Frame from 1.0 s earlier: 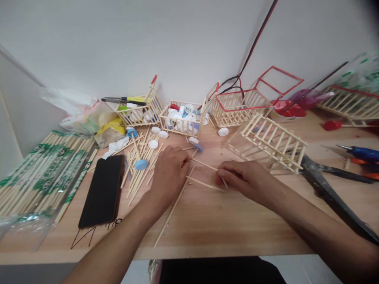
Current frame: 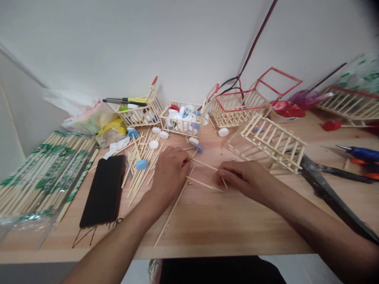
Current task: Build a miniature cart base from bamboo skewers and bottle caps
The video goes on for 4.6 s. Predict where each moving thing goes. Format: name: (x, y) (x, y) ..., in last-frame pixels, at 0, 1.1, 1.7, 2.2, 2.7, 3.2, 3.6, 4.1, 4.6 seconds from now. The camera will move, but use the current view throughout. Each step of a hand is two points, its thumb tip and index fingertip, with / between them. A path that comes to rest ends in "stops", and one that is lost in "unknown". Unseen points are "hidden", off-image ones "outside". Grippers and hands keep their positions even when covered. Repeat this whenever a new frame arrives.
left hand: (187, 162)/(192, 165) (185, 162)/(192, 154) (187, 161)/(190, 166) (179, 148)/(186, 147) (183, 155)/(191, 155) (186, 160)/(192, 161) (187, 162)/(192, 165) stops

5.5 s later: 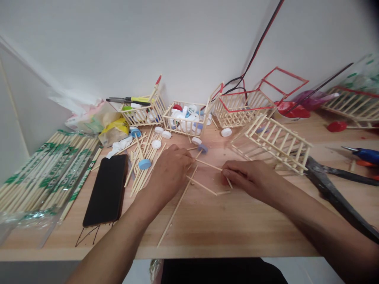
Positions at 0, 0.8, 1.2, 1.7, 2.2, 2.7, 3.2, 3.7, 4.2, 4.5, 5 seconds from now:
L-shaped bamboo skewer piece: (203, 186) (202, 190) (201, 193) (210, 202) (214, 199) (213, 196) (211, 191) (210, 186) (211, 184) stops
skewer axle with blue bottle-cap wheels: (197, 156) (197, 156) (197, 156) (197, 156) (197, 156) (191, 168) (192, 167) (193, 166) (194, 165) (194, 162) (194, 162)
left hand: (191, 162)/(194, 169) (192, 163)/(194, 169) (183, 157)/(196, 154) (199, 201)/(205, 196) (205, 198)/(204, 200) (205, 195)/(207, 193) (202, 190)/(207, 189) (202, 186)/(207, 184) (204, 185)/(207, 184) (204, 183)/(207, 181) (202, 183)/(208, 180)
right hand: (226, 172)/(230, 186) (226, 172)/(230, 185) (226, 173)/(230, 186) (225, 173)/(230, 186) (226, 174)/(230, 187) (226, 174)/(230, 186) (226, 175)/(230, 189) (225, 176)/(228, 190) (224, 173)/(227, 189) stops

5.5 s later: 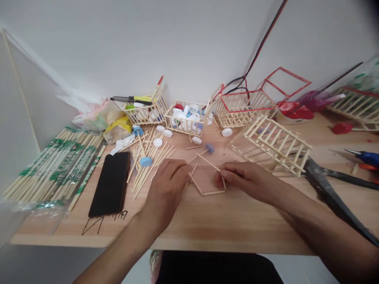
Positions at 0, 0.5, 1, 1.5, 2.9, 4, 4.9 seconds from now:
left hand: (188, 176)/(195, 170) (179, 173)/(180, 172) (193, 161)/(193, 159) (198, 157)/(195, 162) (196, 157)/(194, 164) (199, 159)/(200, 162) (198, 158)/(199, 162)

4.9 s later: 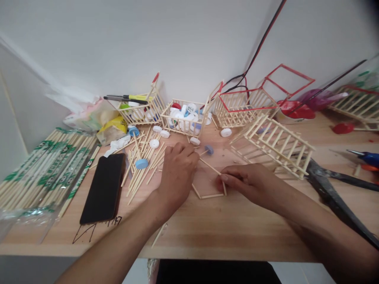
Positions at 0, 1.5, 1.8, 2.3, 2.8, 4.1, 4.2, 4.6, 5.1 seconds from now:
L-shaped bamboo skewer piece: (216, 171) (211, 168) (211, 168) (211, 167) (211, 168) (211, 168) stops
left hand: (196, 160)/(197, 164) (197, 161)/(196, 168) (198, 162)/(198, 168) (200, 162)/(198, 168) (200, 163)/(199, 169) (198, 162)/(198, 169) (200, 162)/(199, 168) (180, 147)/(187, 142) (190, 204)/(197, 197)
right hand: (222, 176)/(221, 190) (218, 172)/(223, 181) (217, 173)/(223, 182) (218, 173)/(222, 182) (219, 173)/(225, 183) (215, 171)/(217, 177) (216, 171)/(218, 177) (217, 172)/(220, 179) (217, 172)/(218, 175)

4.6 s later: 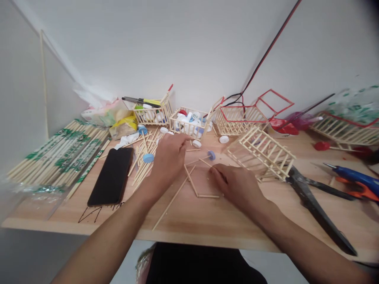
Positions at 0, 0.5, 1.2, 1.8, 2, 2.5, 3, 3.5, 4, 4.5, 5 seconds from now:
L-shaped bamboo skewer piece: (193, 185) (195, 190) (192, 192) (197, 195) (197, 196) (190, 190) (186, 188) (178, 189) (177, 194) (181, 187) (184, 184)
left hand: (185, 144)/(192, 141) (190, 195)/(196, 190) (188, 194)/(195, 188) (190, 192)/(191, 193) (189, 192)/(192, 191) (185, 190)/(193, 186) (183, 189)/(192, 185) (180, 185)/(189, 179) (177, 190)/(189, 178) (182, 189)/(194, 177) (185, 188)/(191, 184)

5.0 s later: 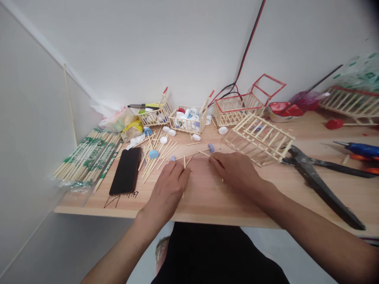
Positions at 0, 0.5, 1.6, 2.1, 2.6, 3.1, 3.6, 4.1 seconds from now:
left hand: (184, 175)/(190, 172) (187, 176)/(194, 170) (178, 159)/(179, 163) (182, 159)/(180, 165) (183, 159)/(180, 166) (181, 159)/(181, 166) (180, 159)/(179, 167) (178, 160)/(177, 167)

